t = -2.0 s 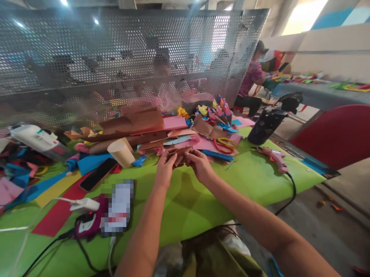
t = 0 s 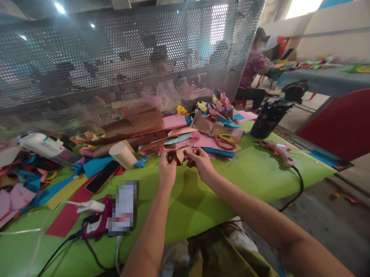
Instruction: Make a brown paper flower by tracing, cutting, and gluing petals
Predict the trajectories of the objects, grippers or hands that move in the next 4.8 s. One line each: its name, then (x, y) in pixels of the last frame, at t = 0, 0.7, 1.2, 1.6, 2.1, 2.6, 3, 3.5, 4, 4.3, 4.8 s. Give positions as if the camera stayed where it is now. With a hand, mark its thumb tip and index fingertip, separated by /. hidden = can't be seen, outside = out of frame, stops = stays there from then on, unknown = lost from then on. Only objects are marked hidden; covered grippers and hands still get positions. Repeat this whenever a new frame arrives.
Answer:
right hand: (183, 151)/(193, 155) (182, 158)/(182, 155) (184, 158)/(177, 157) (183, 160)/(177, 164) (185, 158)/(177, 157) (186, 156)/(179, 154) (186, 156)/(180, 157) (188, 155)/(181, 157) (187, 153)/(182, 156) (185, 151)/(181, 153) (185, 150)/(183, 153)

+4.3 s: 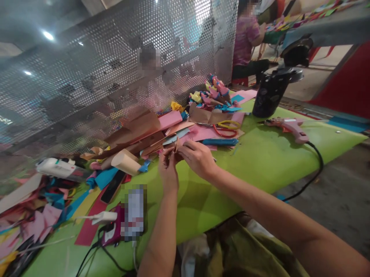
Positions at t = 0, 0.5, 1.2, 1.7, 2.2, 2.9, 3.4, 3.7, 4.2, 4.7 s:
brown paper petal piece: (175, 152) (175, 152) (177, 156) (178, 155) (183, 138) (175, 146) (183, 149) (185, 152) stops
left hand: (174, 152)/(174, 149) (175, 152)/(175, 149) (178, 156)/(178, 150) (178, 156)/(176, 150) (183, 154)/(187, 153) (174, 155)/(175, 157) (180, 155)/(179, 156) stops
right hand: (180, 150)/(178, 153) (180, 149)/(179, 153) (181, 151)/(178, 153) (181, 152)/(178, 154) (183, 149)/(181, 150) (178, 160)/(175, 159) (187, 143)/(183, 135) (188, 143)/(184, 140) stops

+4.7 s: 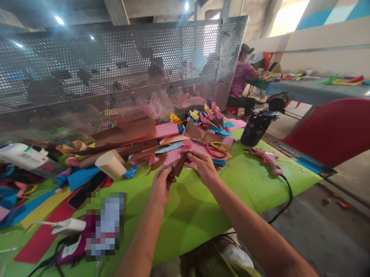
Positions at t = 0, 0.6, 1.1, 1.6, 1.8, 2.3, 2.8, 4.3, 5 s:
brown paper petal piece: (179, 165) (177, 173) (179, 175) stops
left hand: (175, 168)/(172, 170) (175, 165)/(177, 167) (180, 170)/(181, 172) (178, 170)/(182, 167) (180, 171)/(185, 167) (181, 172)/(184, 170) (180, 173)/(182, 172) (183, 171)/(182, 174) (183, 173)/(183, 174)
right hand: (186, 154)/(180, 154) (179, 162)/(174, 163) (179, 163)/(175, 164) (179, 166)/(178, 166) (180, 165)/(180, 169) (181, 165)/(179, 170) (178, 165)/(177, 165) (179, 164)/(181, 166) (179, 161)/(183, 165)

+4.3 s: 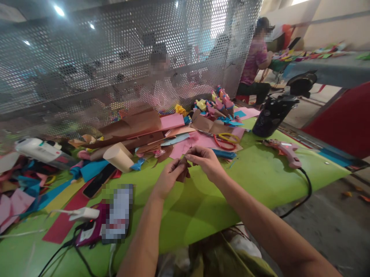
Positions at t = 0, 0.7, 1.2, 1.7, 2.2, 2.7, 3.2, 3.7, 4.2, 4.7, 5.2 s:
brown paper petal piece: (183, 169) (184, 170) (183, 170) (185, 170) (185, 165) (187, 151) (182, 156) (181, 157) (179, 157) (181, 154) (180, 154)
left hand: (189, 163)/(188, 167) (190, 166)/(190, 167) (189, 166)/(189, 169) (191, 170)/(191, 169) (190, 171)/(191, 163) (184, 158)/(181, 158) (187, 160)/(185, 156) (186, 160)/(181, 159) (185, 162)/(180, 159) (183, 159)/(180, 157) (183, 160)/(178, 159)
right hand: (185, 157)/(187, 158) (185, 154)/(189, 158) (184, 158)/(186, 159) (186, 154)/(191, 159) (189, 150)/(193, 154) (200, 141)/(201, 144) (193, 146)/(195, 151) (191, 148)/(193, 151) (190, 149)/(192, 152) (181, 156)/(189, 157) (180, 158)/(185, 158)

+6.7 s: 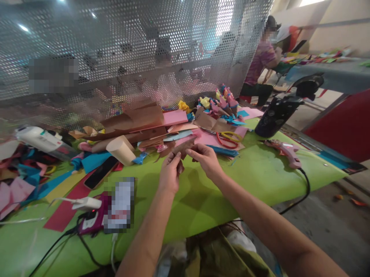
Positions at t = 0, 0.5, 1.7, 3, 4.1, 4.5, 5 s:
right hand: (186, 150)/(189, 153) (182, 154)/(187, 155) (192, 145)/(193, 148) (193, 145)/(194, 147) (189, 148)/(191, 149) (190, 147)/(191, 148) (186, 151)/(189, 152)

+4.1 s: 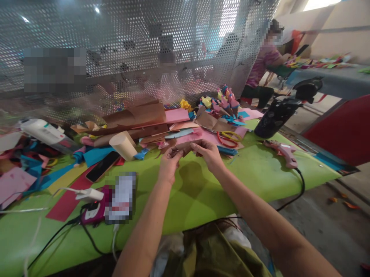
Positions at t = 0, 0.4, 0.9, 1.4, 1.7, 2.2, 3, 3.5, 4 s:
left hand: (187, 151)/(182, 149) (185, 148)/(184, 151) (187, 150)/(184, 149) (188, 150)/(187, 147) (187, 151)/(185, 148) (187, 151)/(187, 148) (182, 149)/(182, 148) (182, 149)/(182, 146) (193, 156)/(190, 146)
right hand: (190, 144)/(192, 146) (191, 144)/(192, 145) (187, 147)/(190, 149) (192, 144)/(193, 147) (190, 144)/(193, 146) (187, 147)/(191, 151) (192, 143)/(193, 149) (193, 141)/(194, 145) (198, 141)/(199, 141)

